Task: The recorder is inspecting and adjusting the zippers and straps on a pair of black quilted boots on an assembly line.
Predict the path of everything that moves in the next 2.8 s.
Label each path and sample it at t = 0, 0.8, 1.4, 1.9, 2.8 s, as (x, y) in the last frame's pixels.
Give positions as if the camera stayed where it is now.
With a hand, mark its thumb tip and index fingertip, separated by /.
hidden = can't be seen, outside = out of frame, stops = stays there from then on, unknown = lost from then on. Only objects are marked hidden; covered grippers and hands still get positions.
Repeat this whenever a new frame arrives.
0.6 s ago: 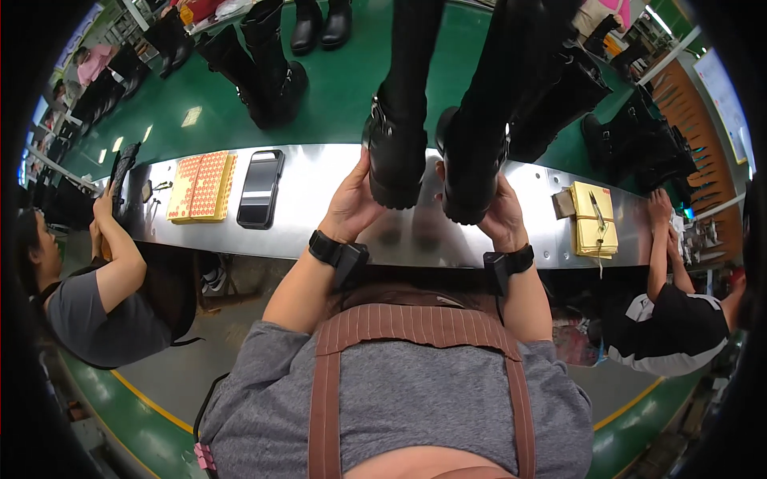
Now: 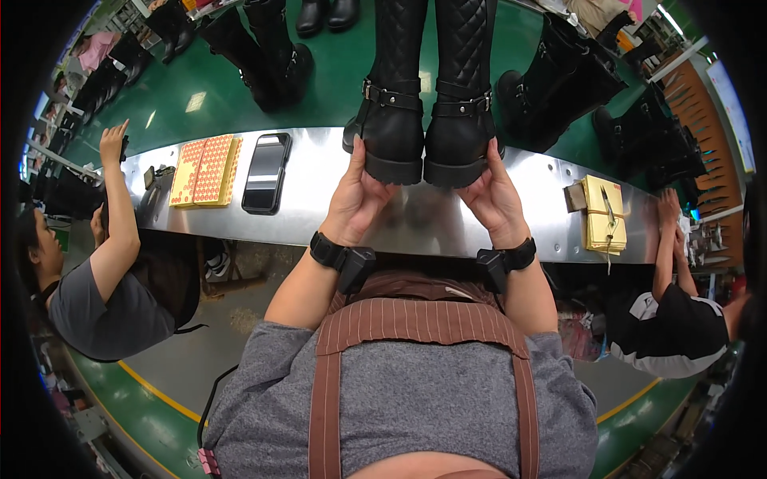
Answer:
black quilted tall boot: (393, 90) (412, 81) (526, 143) (520, 115) (473, 121)
black quilted tall boot: (461, 90) (480, 97) (546, 195) (395, 121) (419, 90)
left hand: (353, 142)/(382, 135) (357, 157)/(401, 150) (416, 150)/(436, 171) (461, 241)/(458, 184) (455, 187)/(430, 141)
right hand: (495, 141)/(464, 137) (456, 188)/(494, 149) (494, 209)/(490, 176) (474, 188)/(485, 166) (446, 239)/(465, 176)

